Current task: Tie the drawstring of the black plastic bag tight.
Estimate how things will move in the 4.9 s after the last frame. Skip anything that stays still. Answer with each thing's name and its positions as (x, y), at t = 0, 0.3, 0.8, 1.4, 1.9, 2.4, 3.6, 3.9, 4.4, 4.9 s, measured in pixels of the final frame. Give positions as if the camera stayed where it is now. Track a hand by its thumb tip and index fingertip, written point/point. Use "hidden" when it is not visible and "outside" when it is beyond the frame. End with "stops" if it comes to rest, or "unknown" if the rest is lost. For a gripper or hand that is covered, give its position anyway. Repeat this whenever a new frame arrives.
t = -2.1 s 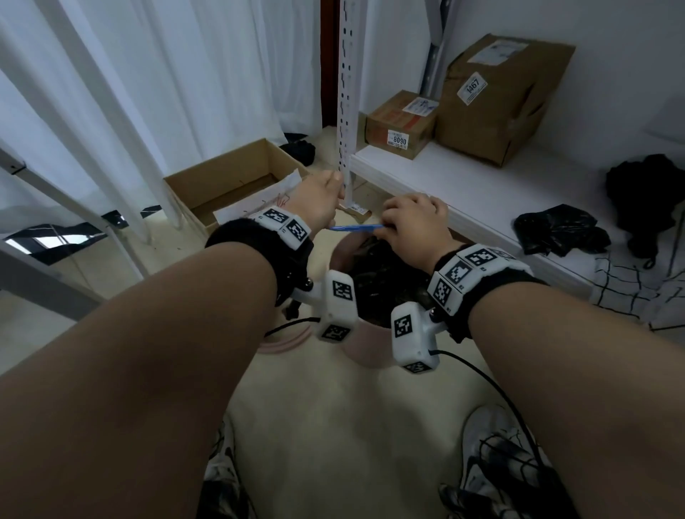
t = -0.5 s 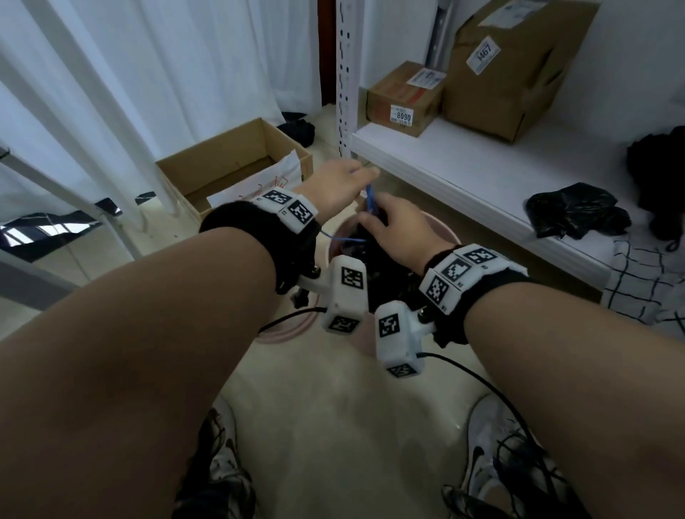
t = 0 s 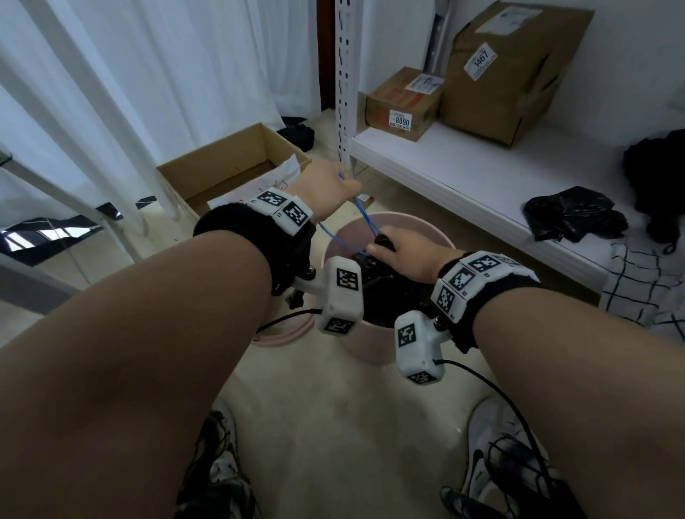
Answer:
filled black garbage bag with blue drawstring: (387, 285) (384, 263) (385, 261) (395, 261) (389, 259) (386, 254) (380, 270) (381, 260) (398, 257) (388, 257)
left hand: (354, 186)/(345, 190) (343, 149)/(327, 164) (374, 205)/(372, 217) (390, 218)/(389, 214) (373, 197)/(380, 205) (357, 165)/(356, 174) (367, 190)/(367, 203) (380, 208)/(379, 203) (418, 214)/(423, 208) (404, 219)/(399, 226)
right hand: (366, 246)/(375, 249) (374, 211)/(384, 224) (392, 195)/(397, 214) (403, 199)/(395, 203) (390, 201)/(393, 210) (410, 178)/(403, 188) (367, 225)/(373, 233) (399, 181)/(390, 194) (434, 161)/(431, 178) (433, 168)/(442, 177)

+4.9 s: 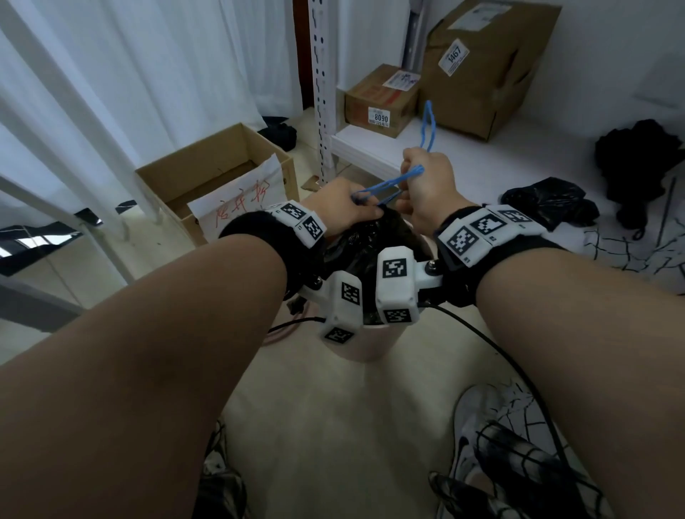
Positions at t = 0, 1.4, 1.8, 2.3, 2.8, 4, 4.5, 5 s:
filled black garbage bag with blue drawstring: (366, 251) (356, 249) (359, 256) (365, 262) (371, 259) (375, 247) (378, 242) (369, 256)
left hand: (380, 213)/(376, 220) (349, 144)/(352, 162) (359, 180)/(343, 218) (338, 206)/(325, 213) (357, 203)/(363, 205) (362, 160)/(362, 167) (320, 132)/(331, 150) (327, 156)/(329, 178)
right hand: (406, 163)/(413, 171) (338, 182)/(340, 208) (359, 176)/(360, 207) (371, 190)/(361, 212) (363, 198)/(360, 197) (364, 193)/(368, 193) (386, 190)/(380, 196) (392, 187)/(391, 201)

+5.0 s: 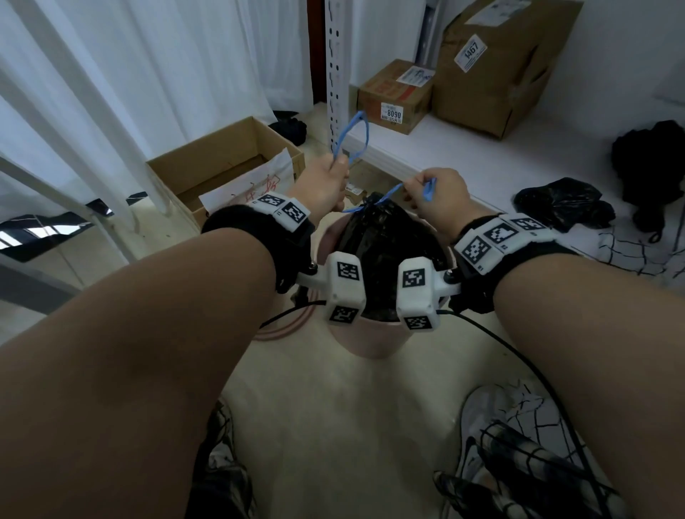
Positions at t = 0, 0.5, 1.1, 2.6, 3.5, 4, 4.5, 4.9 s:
filled black garbage bag with blue drawstring: (382, 253) (369, 258) (371, 265) (381, 260) (384, 257) (376, 255) stops
left hand: (343, 151)/(345, 173) (360, 203)/(352, 207) (365, 219)/(343, 232) (379, 179)/(345, 200) (374, 202)/(375, 203) (362, 186)/(376, 177) (351, 191)/(353, 195) (347, 188)/(347, 198)
right hand: (407, 184)/(406, 198) (393, 166)/(388, 178) (383, 194)/(389, 207) (381, 188)/(393, 213) (377, 201)/(378, 194) (376, 183)/(384, 182) (398, 193)/(403, 197) (405, 178)/(412, 185)

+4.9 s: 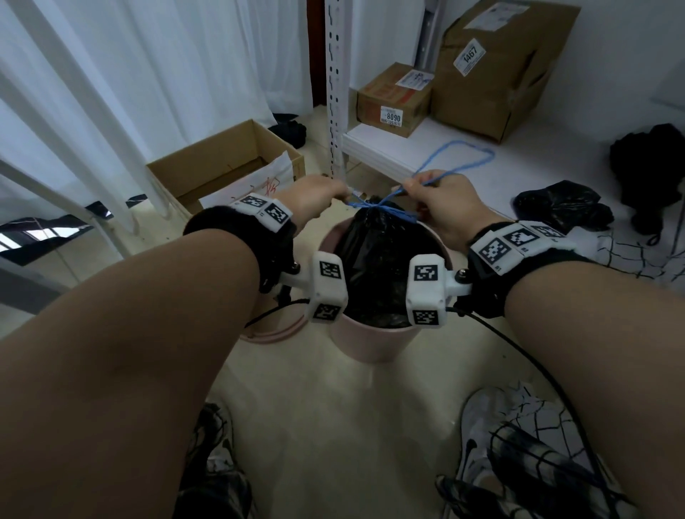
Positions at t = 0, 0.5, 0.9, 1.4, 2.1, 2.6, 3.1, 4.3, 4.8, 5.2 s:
filled black garbage bag with blue drawstring: (379, 263) (379, 263) (380, 258) (375, 250) (379, 262) (385, 263) (385, 263) (387, 265) (409, 277) (405, 284)
left hand: (348, 192)/(348, 201) (356, 193)/(356, 200) (384, 174)/(372, 186) (385, 167)/(373, 181) (354, 212)/(342, 202) (378, 203)/(381, 205) (383, 190)/(384, 207) (359, 206)/(359, 212) (417, 272)/(413, 198) (394, 298)/(391, 258)
right hand: (405, 182)/(412, 188) (404, 193)/(405, 204) (387, 191)/(380, 206) (363, 184)/(364, 206) (386, 187)/(377, 205) (386, 202)/(381, 196) (399, 189)/(393, 184) (427, 212)/(428, 216) (436, 239)/(432, 231) (448, 276)/(445, 275)

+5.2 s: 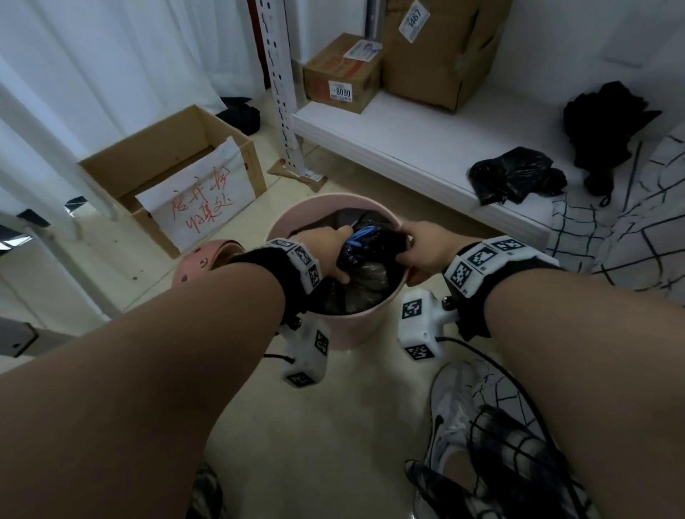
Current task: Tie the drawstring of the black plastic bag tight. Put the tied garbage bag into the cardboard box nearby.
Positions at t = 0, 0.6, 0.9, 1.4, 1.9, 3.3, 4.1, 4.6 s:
filled black garbage bag with blue drawstring: (359, 268) (330, 232) (334, 216) (308, 182) (163, 52) (161, 131) (158, 136) (158, 136)
left hand: (349, 283)/(344, 242) (301, 199)/(297, 197) (291, 174)/(286, 167) (203, 78)/(207, 82) outside (150, 98)/(148, 125) (393, 164)/(389, 167) (431, 169)/(428, 172)
right hand: (400, 256)/(399, 255) (387, 256)/(382, 224) (390, 245)/(393, 220) (240, 97)/(272, 61) (189, 40)/outside (227, 142)/(216, 101) (445, 217)/(454, 185) (458, 226)/(465, 185)

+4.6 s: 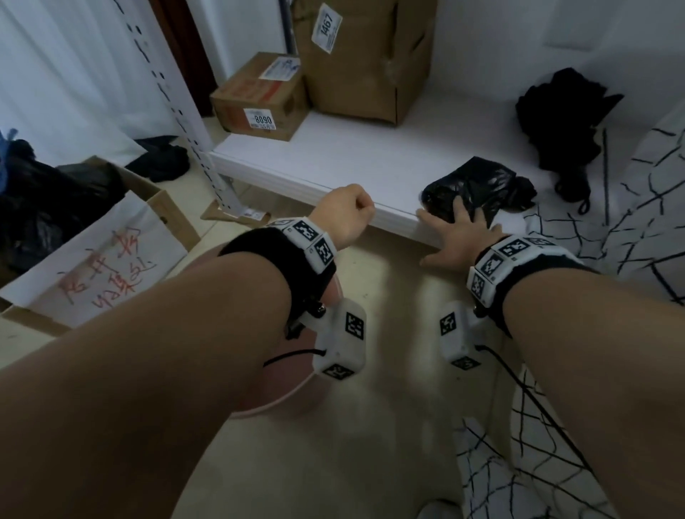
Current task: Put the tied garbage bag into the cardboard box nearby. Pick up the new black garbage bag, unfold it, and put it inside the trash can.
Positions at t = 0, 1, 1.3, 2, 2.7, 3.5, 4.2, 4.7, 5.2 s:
empty black garbage bag: (476, 189) (197, 227) (132, 298) (174, 264) (180, 244) (121, 207) (136, 223) (143, 275) (111, 245)
left hand: (370, 204)/(369, 206) outside/(50, 187) outside/(7, 219) outside (29, 327)/(63, 236) outside outside outside unknown
right hand: (419, 263)/(419, 211) outside outside (171, 176)/(158, 203) unknown

